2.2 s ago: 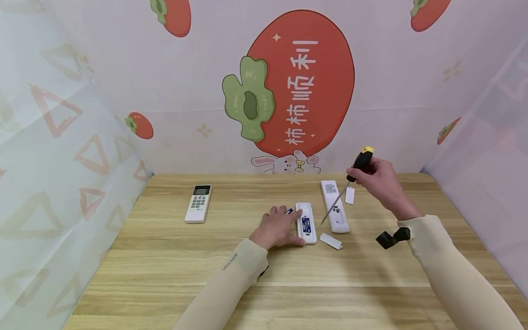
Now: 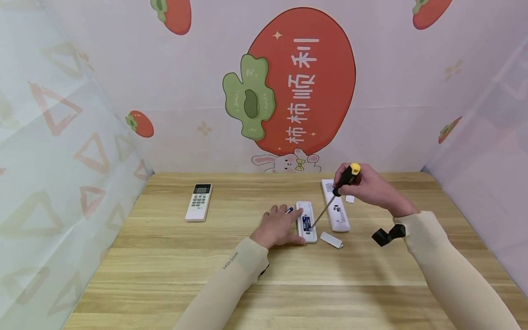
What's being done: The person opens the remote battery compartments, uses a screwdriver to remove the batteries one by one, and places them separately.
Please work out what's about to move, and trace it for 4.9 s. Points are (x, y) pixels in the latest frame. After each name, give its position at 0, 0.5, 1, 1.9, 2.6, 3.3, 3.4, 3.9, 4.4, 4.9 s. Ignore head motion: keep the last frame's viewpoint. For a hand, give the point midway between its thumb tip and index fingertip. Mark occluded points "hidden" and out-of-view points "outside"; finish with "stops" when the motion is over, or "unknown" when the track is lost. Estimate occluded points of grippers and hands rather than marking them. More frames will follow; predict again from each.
black and yellow screwdriver: (335, 194) (329, 192) (324, 192) (319, 199) (324, 218) (338, 208) (338, 206) (339, 198) (329, 206) (329, 209)
right hand: (334, 187) (324, 183) (317, 185) (310, 198) (315, 221) (332, 208) (334, 204) (334, 192) (324, 206) (321, 210)

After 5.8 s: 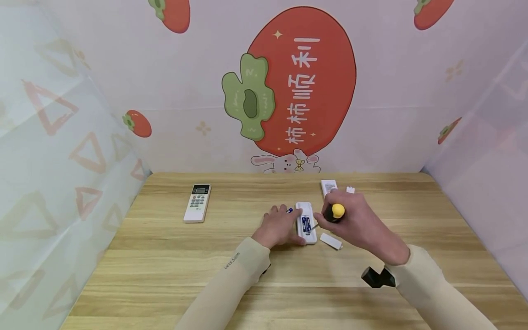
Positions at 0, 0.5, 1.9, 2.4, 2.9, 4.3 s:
black and yellow screwdriver: (328, 216) (326, 223) (327, 206) (326, 206) (319, 203) (311, 203)
blue battery: (309, 224) (309, 223) (328, 226) stops
right hand: (318, 220) (316, 227) (318, 211) (316, 210) (310, 208) (303, 209)

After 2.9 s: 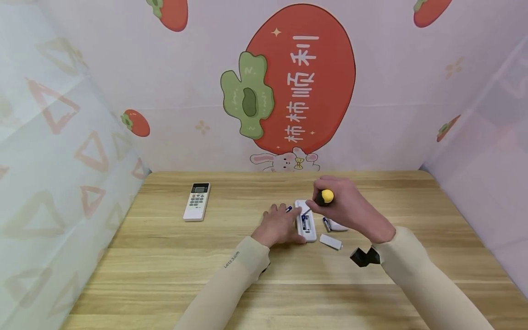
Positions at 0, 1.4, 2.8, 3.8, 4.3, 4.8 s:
black and yellow screwdriver: (318, 202) (310, 202) (310, 182) (310, 177) (309, 177) (308, 195)
right hand: (309, 206) (302, 208) (300, 175) (301, 170) (298, 167) (300, 199)

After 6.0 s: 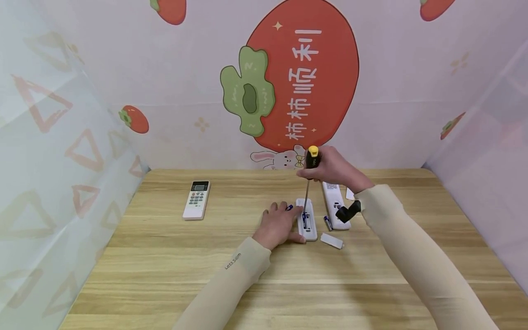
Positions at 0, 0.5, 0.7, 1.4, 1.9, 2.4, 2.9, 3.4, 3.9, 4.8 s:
black and yellow screwdriver: (309, 178) (310, 176) (310, 176) (320, 175) (319, 179) (319, 181) (323, 180) (334, 177) (347, 176) (374, 179)
blue battery: (304, 220) (304, 220) (305, 220) (283, 180) (292, 197) stops
right hand: (297, 170) (297, 166) (296, 165) (310, 166) (310, 170) (309, 172) (315, 171) (324, 168) (337, 167) (364, 168)

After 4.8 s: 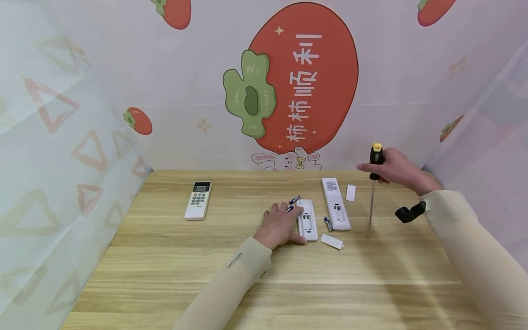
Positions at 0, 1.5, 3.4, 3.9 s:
black and yellow screwdriver: (374, 181) (395, 193) (389, 206) (389, 205)
right hand: (364, 169) (385, 183) (381, 198) (380, 198)

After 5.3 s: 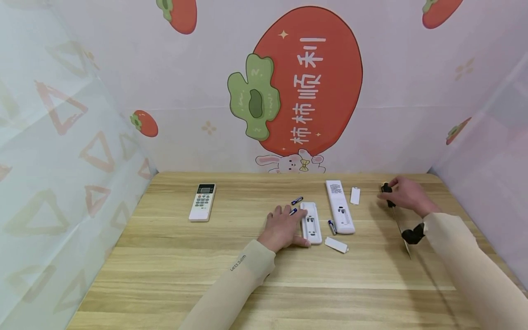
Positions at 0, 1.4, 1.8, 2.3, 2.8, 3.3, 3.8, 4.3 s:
left hand: (305, 229) (306, 227) (288, 213) (254, 199) (222, 194) (205, 198) (203, 206) (199, 205)
right hand: (382, 192) (344, 201) (339, 206) (338, 211) (334, 216) (333, 218) stops

